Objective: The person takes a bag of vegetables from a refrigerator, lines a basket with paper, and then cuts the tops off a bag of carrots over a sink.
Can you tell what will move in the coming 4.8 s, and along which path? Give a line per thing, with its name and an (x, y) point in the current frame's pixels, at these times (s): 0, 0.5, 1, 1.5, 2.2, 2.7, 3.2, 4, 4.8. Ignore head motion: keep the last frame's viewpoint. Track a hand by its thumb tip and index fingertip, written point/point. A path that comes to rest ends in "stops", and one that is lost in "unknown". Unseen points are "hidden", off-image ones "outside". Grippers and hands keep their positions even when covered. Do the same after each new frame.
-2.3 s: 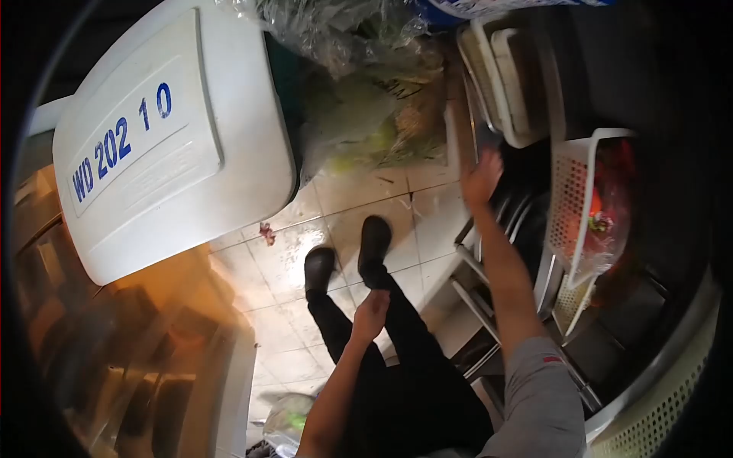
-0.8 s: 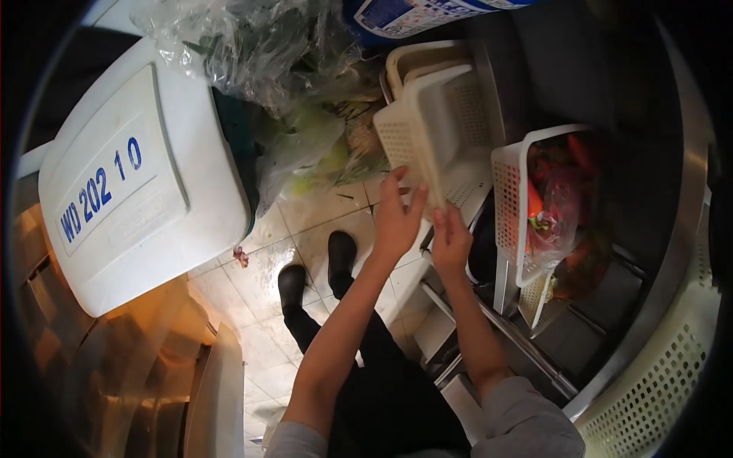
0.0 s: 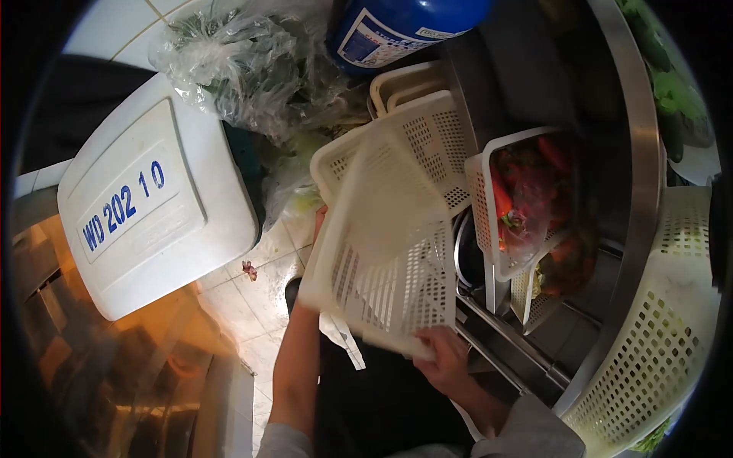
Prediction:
large white perforated basket: (395, 160) (400, 164) (396, 172) (342, 298) (330, 358) outside outside outside outside
smaller white perforated basket: (384, 252) (406, 309) (422, 322) (415, 199) (430, 135) (430, 135) hidden hidden hidden
left hand: (348, 223)/(335, 205) (357, 220)/(339, 198) (349, 214)/(337, 198) (310, 340)/(290, 319) (246, 404)/(237, 385) outside outside outside outside
right hand: (414, 351)/(418, 335) (450, 404)/(444, 396) (459, 418)/(453, 410) (430, 296)/(429, 286) (497, 310)/(458, 305) outside outside outside outside

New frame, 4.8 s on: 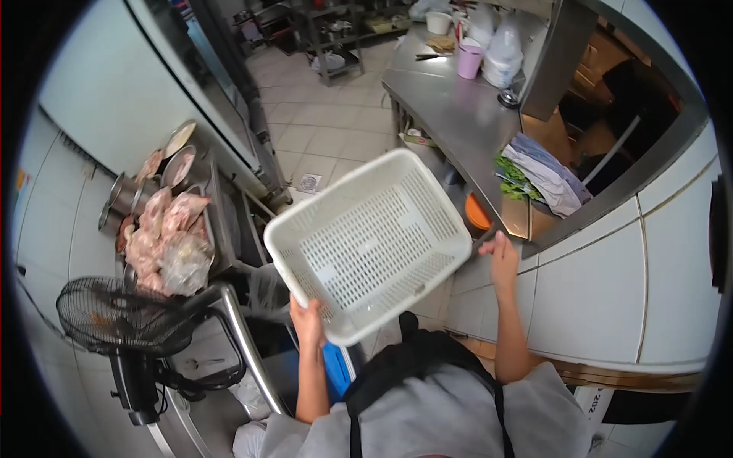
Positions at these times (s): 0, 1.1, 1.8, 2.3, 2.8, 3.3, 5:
large white perforated basket: (369, 245) (351, 93) (402, 38) (430, 46) stops
left hand: (318, 299)/(308, 279) (299, 88)/(301, 83) (377, 21)/(385, 21) (416, 16)/(421, 23) (412, 51)/(418, 50) (402, 59)/(408, 57) (360, 73)/(363, 75)
right hand: (497, 230)/(486, 240) (424, 59)/(424, 56) (440, 62)/(442, 59) (368, 70)/(370, 71) (373, 74)/(377, 77) (403, 59)/(410, 55) (423, 65)/(425, 65)

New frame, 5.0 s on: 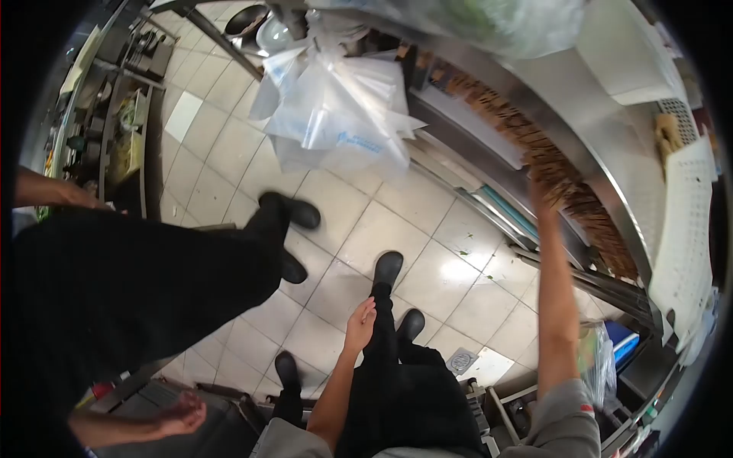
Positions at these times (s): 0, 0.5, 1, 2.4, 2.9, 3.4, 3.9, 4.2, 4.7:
brown paper bag: hidden (448, 335) (567, 426) (690, 263) hidden hidden (642, 442) (653, 426) (650, 422)
left hand: (374, 308)/(372, 296) (432, 310)/(433, 290) (528, 397)/(535, 384) unknown
right hand: (540, 167)/(548, 161) (475, 401)/(478, 400) (635, 421)/(638, 408) (708, 237)/(705, 219) unknown

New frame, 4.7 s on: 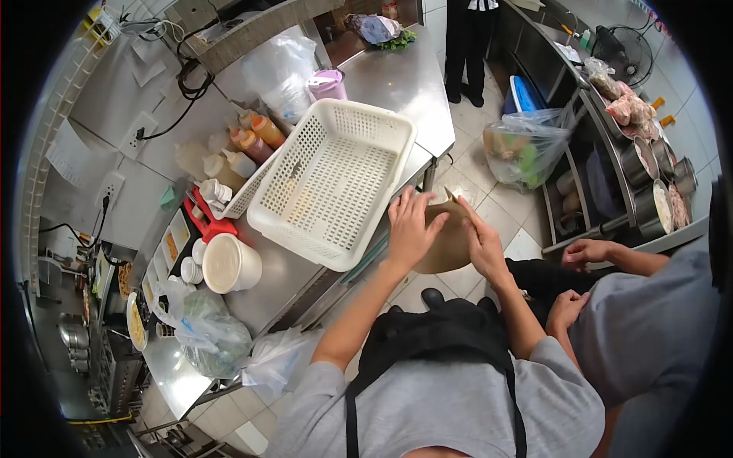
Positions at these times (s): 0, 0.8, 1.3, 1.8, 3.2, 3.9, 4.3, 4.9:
brown paper bag: (442, 237) (436, 259) (425, 257) (452, 257) (441, 249) (492, 189) (506, 151) (502, 123)
torn strip of brown paper: hidden hidden hidden hidden (442, 203) (486, 133) (509, 109) (504, 89)
left hand: (438, 213)/(433, 199) (445, 223)/(441, 224) (437, 213)/(431, 216) (450, 222)/(446, 225) (447, 221)/(441, 222) (498, 162)/(493, 164) (519, 129)/(515, 131) (517, 109)/(513, 111)
right hand: (465, 221)/(461, 199) (447, 218)/(443, 210) (438, 201)/(440, 205) (448, 210)/(457, 210) (445, 213)/(454, 214) (494, 142)/(501, 142) (518, 117)/(524, 122) (513, 98)/(518, 104)

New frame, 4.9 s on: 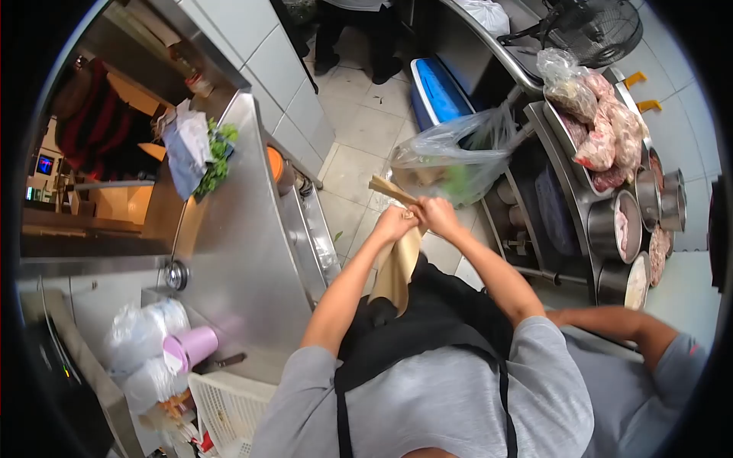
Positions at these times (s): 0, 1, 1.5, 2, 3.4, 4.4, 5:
brown paper bag: (397, 263) (420, 200) (373, 194) (315, 167) outside outside outside
torn strip of brown paper: (393, 190) (437, 135) (468, 129) (414, 124) hidden hidden hidden
left hand: (420, 220)/(415, 220) (424, 151)/(418, 159) (357, 177)/(351, 184) (332, 193)/(320, 188) outside outside outside
right hand: (411, 205)/(421, 206) (443, 145)/(451, 147) (463, 141)/(467, 139) (333, 190)/(320, 179) outside outside outside

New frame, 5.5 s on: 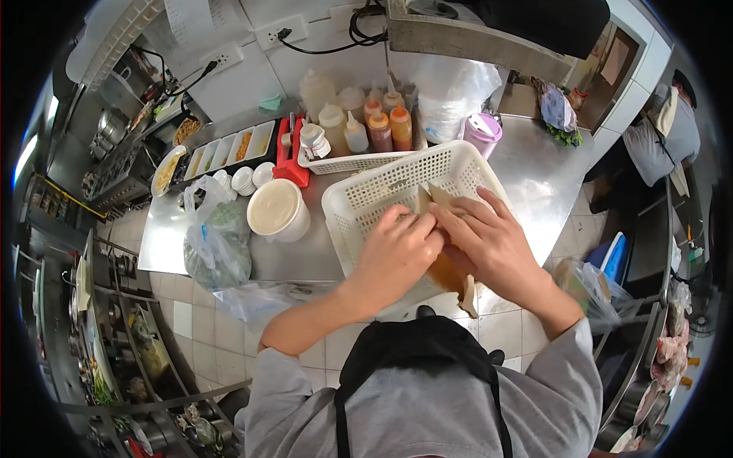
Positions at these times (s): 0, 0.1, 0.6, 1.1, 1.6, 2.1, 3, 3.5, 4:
brown paper bag: (447, 252) (445, 249) (427, 258) (426, 249) (424, 226) (428, 227) (410, 219) (422, 221) (423, 223)
left hand: (424, 241)/(431, 230) (416, 241)/(426, 227) (404, 256)/(420, 236) (400, 246)/(413, 229) (307, 227)/(301, 227) (322, 296)/(314, 286) (314, 259)/(313, 262) (415, 225)/(411, 183) (442, 240)/(442, 208)
right hand: (463, 236)/(461, 220) (464, 241)/(463, 232) (456, 258)/(447, 241) (466, 235)/(467, 230) (539, 207)/(543, 206) (541, 217)/(545, 212) (536, 172)/(540, 176) (525, 166)/(530, 167) (513, 172)/(517, 168)

